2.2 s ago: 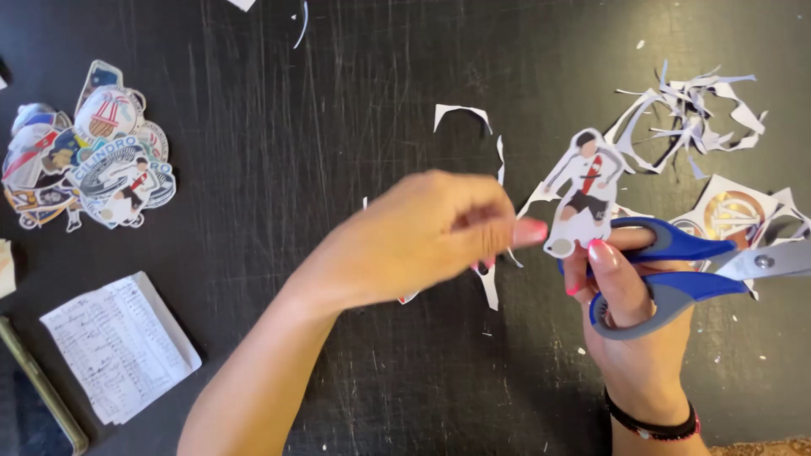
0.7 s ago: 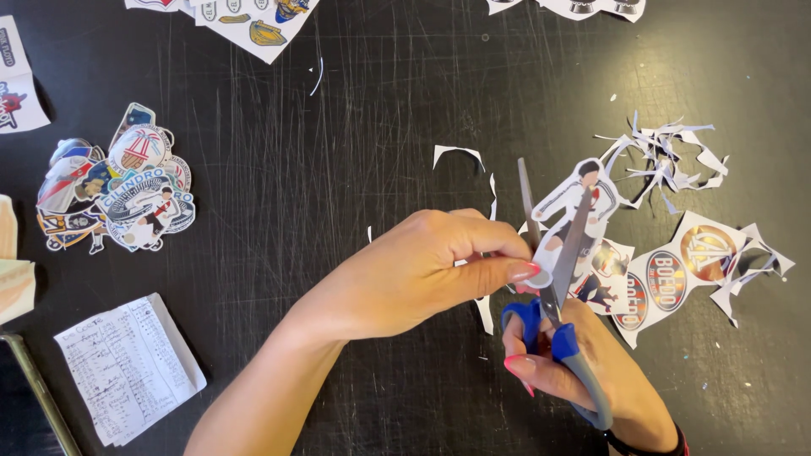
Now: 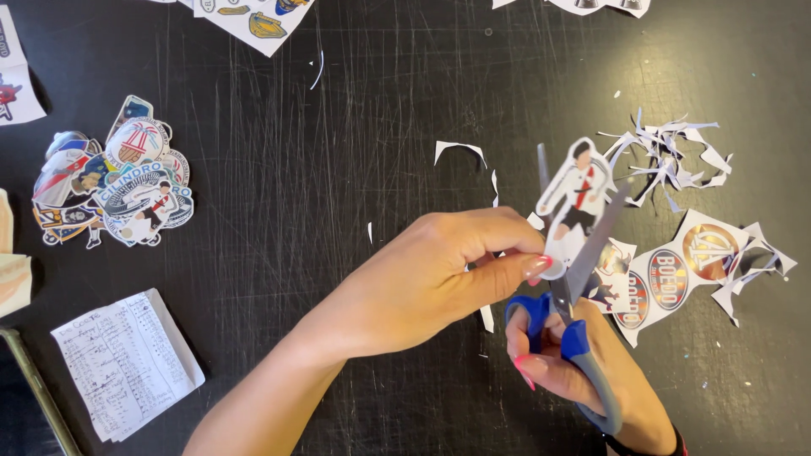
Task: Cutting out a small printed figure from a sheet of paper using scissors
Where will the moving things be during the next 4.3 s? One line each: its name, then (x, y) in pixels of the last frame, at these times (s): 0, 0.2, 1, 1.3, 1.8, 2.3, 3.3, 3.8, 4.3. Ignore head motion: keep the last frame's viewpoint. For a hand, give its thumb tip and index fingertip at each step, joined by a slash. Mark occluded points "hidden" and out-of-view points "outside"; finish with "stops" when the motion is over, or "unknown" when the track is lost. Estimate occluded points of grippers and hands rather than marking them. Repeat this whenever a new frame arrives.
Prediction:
blue and grey scissors: (561, 304) (560, 304) (558, 311) (557, 311) (557, 311) (556, 313) (581, 315) (571, 312) (573, 313)
soccer player sticker: (577, 200) (568, 199) (573, 211) (573, 212) (573, 210) (575, 216) (605, 211) (571, 215) (558, 230)
left hand: (539, 262)/(531, 290) (533, 263)/(536, 283) (530, 274)/(535, 289) (527, 274)/(539, 288) (530, 271)/(538, 290) (526, 277)/(536, 295) (568, 277)/(572, 300) (557, 258)/(559, 234) (538, 228)/(547, 241)
right hand: (517, 364)/(524, 370) (505, 352)/(519, 361) (503, 354)/(530, 365) (505, 358)/(530, 365) (504, 352)/(525, 362) (505, 350)/(535, 369) (514, 337)/(538, 373) (510, 342)/(542, 379) (510, 348)/(544, 382)

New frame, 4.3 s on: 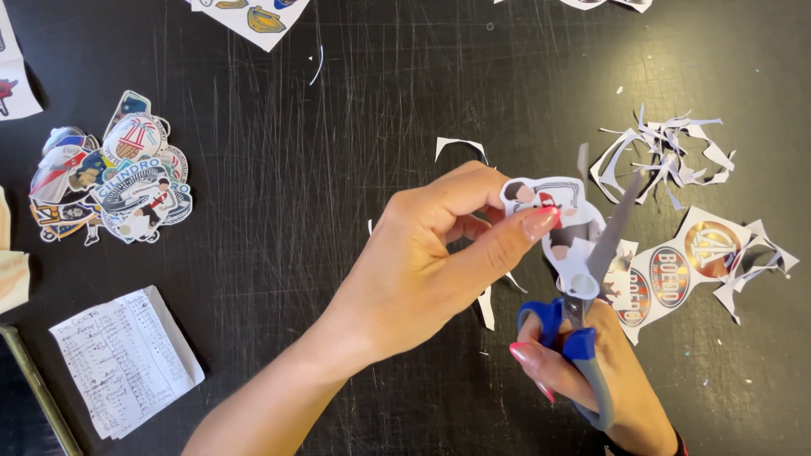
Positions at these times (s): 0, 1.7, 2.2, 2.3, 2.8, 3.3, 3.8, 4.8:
blue and grey scissors: (574, 309) (631, 292) (638, 283) (640, 282) (646, 274) (630, 291) (594, 244) (644, 293)
soccer player sticker: (560, 225) (645, 288) (664, 307) (666, 310) (655, 300) (614, 265) (403, 233) (100, 182)
left hand: (540, 223)/(549, 237) (602, 302)/(584, 355) (635, 335)/(602, 401) (641, 336)/(596, 407) (618, 324)/(560, 383) (561, 274)/(541, 317) (362, 190)/(362, 223) (82, 159)/(67, 161)
right hand: (510, 344)/(545, 378) (539, 369)/(546, 376) unknown

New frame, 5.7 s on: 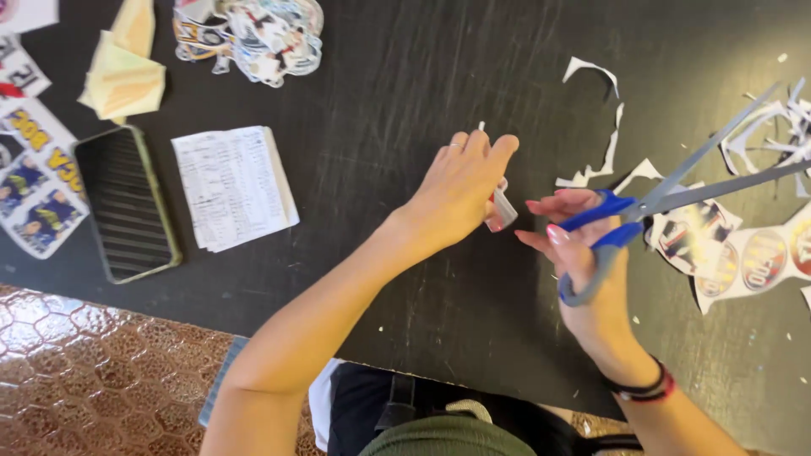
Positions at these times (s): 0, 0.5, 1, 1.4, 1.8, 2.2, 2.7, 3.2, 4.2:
blue and grey scissors: (637, 213) (615, 223) (586, 234) (602, 233) (601, 228) (597, 226) (593, 225) (587, 228) (590, 219)
soccer player sticker: (260, 28) (260, 28) (260, 28) (260, 28) (260, 28) (263, 29) outside (516, 228) (521, 213)
white and red jersey sticker: (499, 206) (475, 143) (493, 145) (448, 122) (313, 101) stops
left hand: (485, 216)/(506, 159) (470, 141)/(460, 134) (485, 140)/(467, 134) (435, 93)/(427, 96) (290, 39)/(259, 34) (271, 20)/outside outside (514, 176)/(532, 151) (296, 41)/(289, 9)
right hand: (555, 231)/(558, 199) (539, 216)/(549, 200) (521, 228)/(526, 240) (533, 228)/(535, 251) (531, 229)/(532, 250) (531, 227)/(532, 250) (527, 226)/(529, 249) (519, 225)/(524, 232) (520, 222)/(521, 238)

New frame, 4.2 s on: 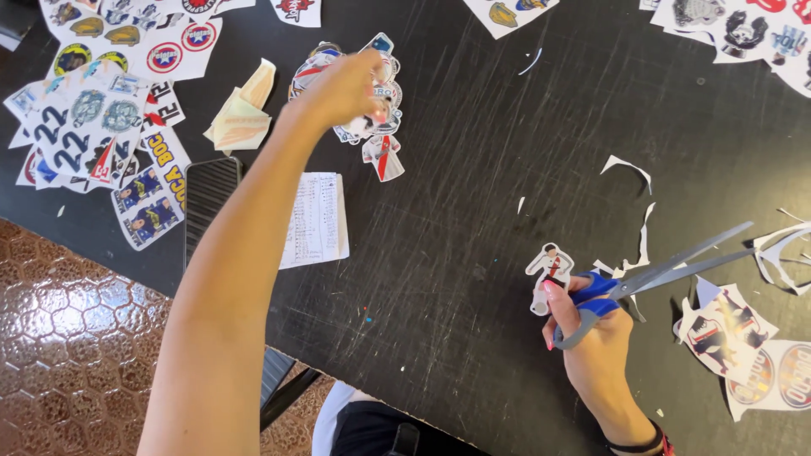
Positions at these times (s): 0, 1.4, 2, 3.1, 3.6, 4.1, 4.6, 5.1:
blue and grey scissors: (616, 293) (752, 278) (724, 299) (569, 313) (573, 315) (575, 314) (574, 315) (582, 315)
soccer player sticker: (550, 275) (652, 242) (617, 218) (566, 210) (567, 211) (569, 214) (572, 214) (588, 209)
left hand: (378, 106)/(378, 83) (603, 262)/(588, 281) (575, 252)/(568, 265) (559, 234)/(552, 255) (561, 238)/(533, 259) (564, 242)/(546, 259) (566, 246)/(550, 264) (568, 254)/(578, 261)
right hand: (549, 285)/(548, 301) (634, 261)/(635, 276) (612, 281)/(594, 293) (518, 338)/(549, 375) (520, 340)/(536, 370) (520, 331)/(542, 376) (521, 325)/(539, 374) (529, 324)/(544, 376)

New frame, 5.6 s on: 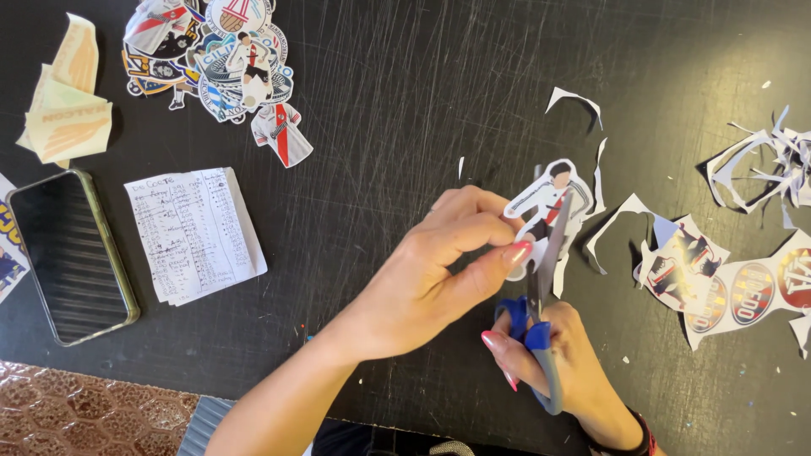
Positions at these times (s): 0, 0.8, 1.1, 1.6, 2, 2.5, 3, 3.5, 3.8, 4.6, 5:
soccer player sticker: (549, 215) (549, 220) (549, 221) (511, 167) (544, 197) (568, 223) (573, 228) (578, 233) (581, 237) (576, 233) (576, 231)
left hand: (514, 257)/(519, 257) (508, 258)/(500, 273) (511, 260)/(502, 276) (488, 213)/(490, 238) (517, 242)/(518, 261) (528, 263)/(526, 278) (527, 264)/(528, 279) (524, 268)/(539, 270) stops
right hand: (482, 334)/(517, 377) (479, 334)/(520, 381) (480, 334)/(520, 382) (484, 376)/(495, 386) (482, 351)/(528, 372) (486, 344)/(537, 360) (483, 346)/(531, 370) (479, 346)/(511, 380) (482, 357)/(522, 382) (480, 352)/(515, 385) (480, 346)/(510, 383)

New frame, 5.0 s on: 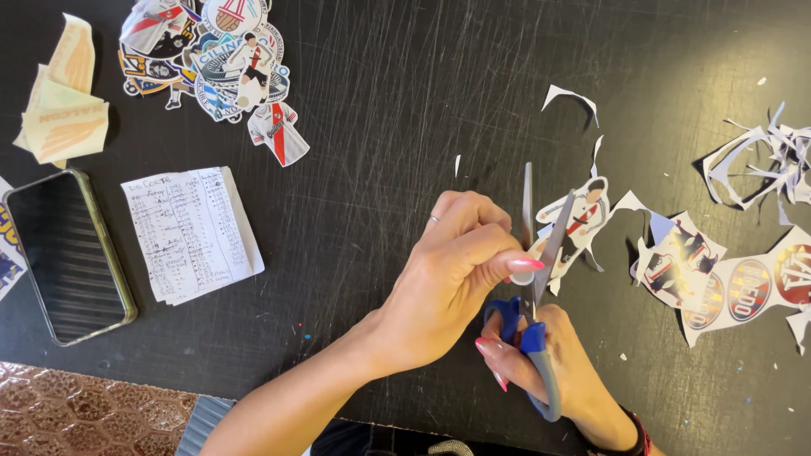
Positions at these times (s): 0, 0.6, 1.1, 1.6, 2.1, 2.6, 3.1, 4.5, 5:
soccer player sticker: (572, 225) (558, 219) (552, 216) (516, 226) (524, 231) (527, 231) (525, 230) (516, 216) (511, 228)
left hand: (523, 261)/(531, 267) (522, 260)/(521, 280) (507, 253)/(513, 282) (495, 223)/(490, 242) (498, 229)/(508, 236) (494, 231)/(508, 234) (495, 236)/(510, 232) (507, 227)/(516, 230) (507, 244)/(500, 252)

